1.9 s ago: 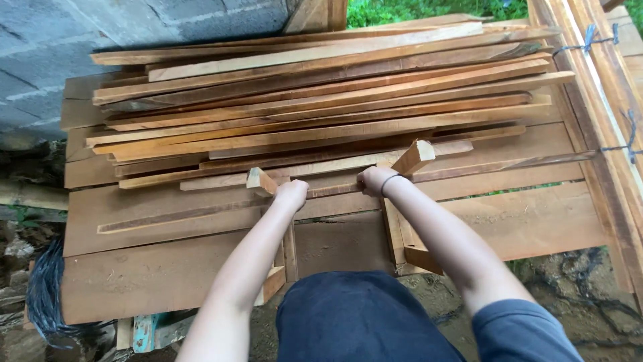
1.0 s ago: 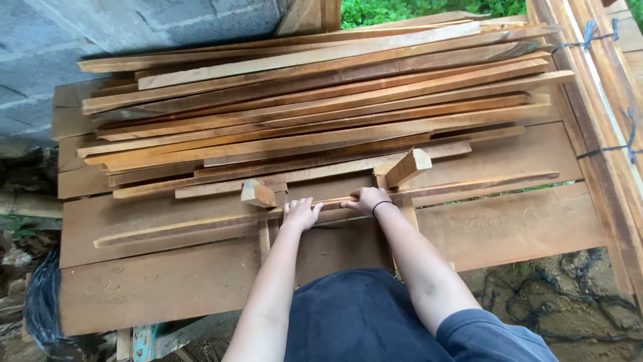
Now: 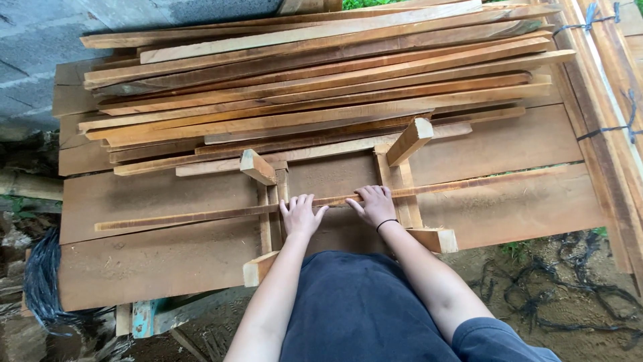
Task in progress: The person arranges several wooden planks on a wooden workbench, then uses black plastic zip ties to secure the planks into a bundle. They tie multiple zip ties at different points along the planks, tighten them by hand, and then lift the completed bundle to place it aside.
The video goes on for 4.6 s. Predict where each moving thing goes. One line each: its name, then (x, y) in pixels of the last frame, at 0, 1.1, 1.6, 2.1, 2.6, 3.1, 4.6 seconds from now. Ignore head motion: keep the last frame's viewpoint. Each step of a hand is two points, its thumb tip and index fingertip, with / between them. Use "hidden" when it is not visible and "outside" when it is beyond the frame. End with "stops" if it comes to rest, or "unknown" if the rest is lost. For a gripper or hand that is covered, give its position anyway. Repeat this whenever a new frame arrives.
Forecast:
thin wooden plank with a dark reddish edge: (334, 201) (341, 233) (336, 233) (341, 235) stops
orange wooden plank with a pointed end: (328, 79) (328, 79) (328, 79) (328, 79) (328, 79) (328, 79) (343, 162)
left hand: (323, 208)/(313, 197) (320, 243)/(318, 230) (326, 243)/(317, 234) (328, 232)/(321, 235) (325, 224)/(321, 228) (304, 123)/(300, 124) (310, 182)/(304, 167)
right hand: (349, 202)/(356, 192) (362, 236)/(364, 228) (351, 239)/(359, 223) (347, 232)/(356, 230) (343, 214)/(348, 216) (336, 117)/(345, 103) (380, 163)/(387, 153)

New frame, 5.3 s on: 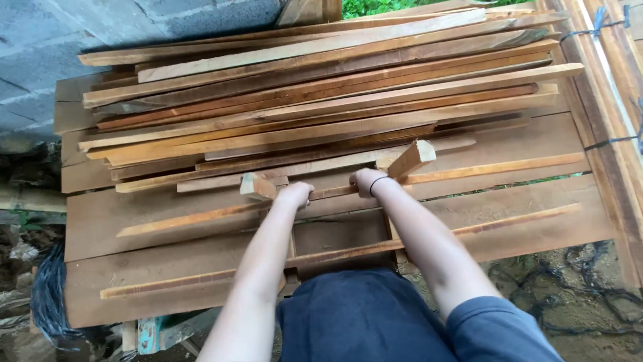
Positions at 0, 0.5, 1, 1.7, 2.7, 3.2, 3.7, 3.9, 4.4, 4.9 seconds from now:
orange wooden plank with a pointed end: (347, 189) (336, 190) (336, 198) (337, 210) (335, 226) (334, 228) (333, 233) (332, 238) (329, 238) (342, 235)
left hand: (306, 205)/(309, 200) (325, 193)/(316, 196) (323, 207)/(313, 196) (321, 220)/(311, 209) (316, 232)/(301, 215) (315, 232)/(305, 227) (311, 232)/(304, 234) (308, 232)/(301, 241) (310, 240)/(304, 237) (323, 252)/(308, 235)
right hand: (360, 196)/(350, 186) (338, 191)/(347, 187) (339, 206)/(344, 189) (347, 217)/(349, 203) (342, 225)/(353, 217) (344, 225)/(350, 215) (344, 225)/(353, 225) (344, 226)/(355, 228) (341, 235)/(350, 229) (343, 232)/(347, 226)

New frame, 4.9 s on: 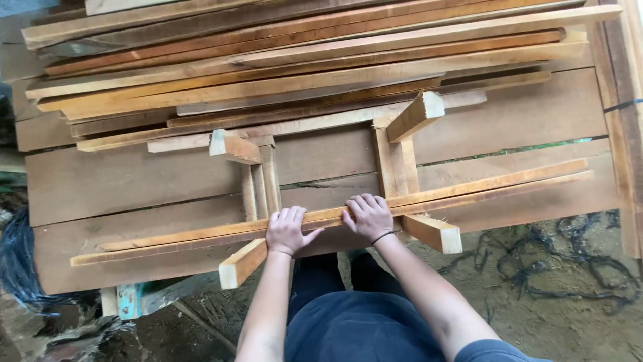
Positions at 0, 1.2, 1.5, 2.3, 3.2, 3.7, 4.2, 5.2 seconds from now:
long pale wooden plank: (323, 48) (323, 48) (323, 48) (319, 77) (337, 144) (351, 156) (335, 164) (340, 175)
left hand: (320, 229)/(304, 211) (322, 208)/(311, 197) (324, 114)/(316, 96) (286, 94)/(279, 76) (297, 160)/(300, 147) (306, 163)/(308, 159) (316, 167)/(310, 164) (326, 182)/(308, 174)
right hand: (344, 209)/(348, 203) (345, 186)/(347, 185) (328, 86)/(338, 76) (343, 79)/(361, 61) (377, 151)/(378, 137) (359, 160)/(358, 152) (350, 164)/(355, 152) (338, 183)/(352, 169)

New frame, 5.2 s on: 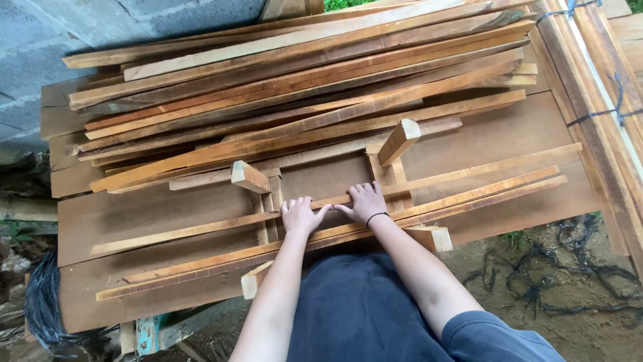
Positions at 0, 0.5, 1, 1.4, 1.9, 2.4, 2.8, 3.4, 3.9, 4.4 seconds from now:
long pale wooden plank: (340, 200) (343, 207) (347, 216) (348, 215) (345, 214) (342, 219) (342, 225) (347, 242) stops
left hand: (327, 207)/(311, 202) (325, 210)/(314, 209) (325, 228)/(312, 215) (323, 224)/(311, 214) (318, 226)/(311, 215) (320, 216)/(311, 223) (324, 235)/(312, 223) (320, 257)/(319, 244) (323, 237)/(311, 235) (323, 231)/(313, 237)
right hand: (339, 208)/(350, 195) (341, 212)/(349, 200) (349, 218)/(354, 203) (351, 219)/(358, 204) (352, 219)/(359, 202) (347, 211)/(360, 209) (350, 230)/(359, 212) (367, 245)/(363, 233) (347, 233)/(358, 222) (343, 229)/(358, 225)

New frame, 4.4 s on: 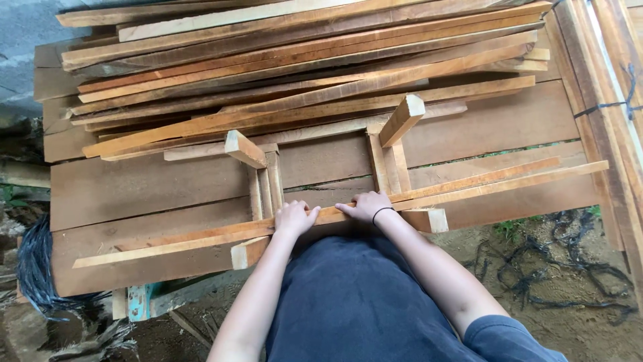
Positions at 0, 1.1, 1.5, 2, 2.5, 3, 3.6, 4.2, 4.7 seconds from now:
tapered orange-brown wooden plank: (310, 98) (310, 98) (310, 98) (312, 105) (306, 89) (331, 141) (324, 159) (314, 162) (317, 170)
left hand: (317, 209)/(307, 215) (328, 212)/(316, 214) (320, 159)/(311, 157) (288, 123)/(284, 111) (265, 104)/(265, 92) (286, 159)/(288, 148) (298, 165)/(300, 163) (314, 158)/(301, 163) (314, 177)/(304, 167)
right hand: (337, 207)/(353, 206) (335, 201)/(347, 204) (337, 152)/(349, 140) (341, 105)/(346, 90) (341, 102)/(351, 79) (369, 149)/(372, 138) (354, 160)/(351, 154) (335, 166)/(342, 150) (336, 176)/(342, 160)

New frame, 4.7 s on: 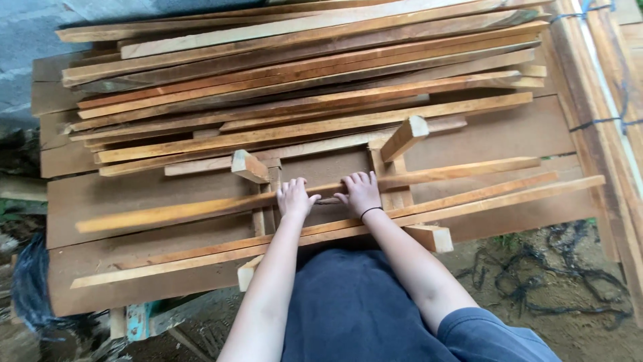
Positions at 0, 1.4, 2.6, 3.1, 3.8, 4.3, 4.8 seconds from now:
tapered orange-brown wooden plank: (320, 192) (315, 220) (320, 222) (324, 225) (323, 230) (320, 236) (323, 231)
left hand: (316, 198)/(305, 187) (311, 211)/(305, 218) (315, 214)/(311, 217) (327, 238)/(315, 224) (317, 243)/(309, 228) (319, 250)/(308, 232) (322, 249)/(310, 230)
right hand: (338, 196)/(344, 181) (344, 209)/(358, 208) (343, 219)/(351, 207) (343, 238)/(351, 215) (353, 242)/(356, 221) stops

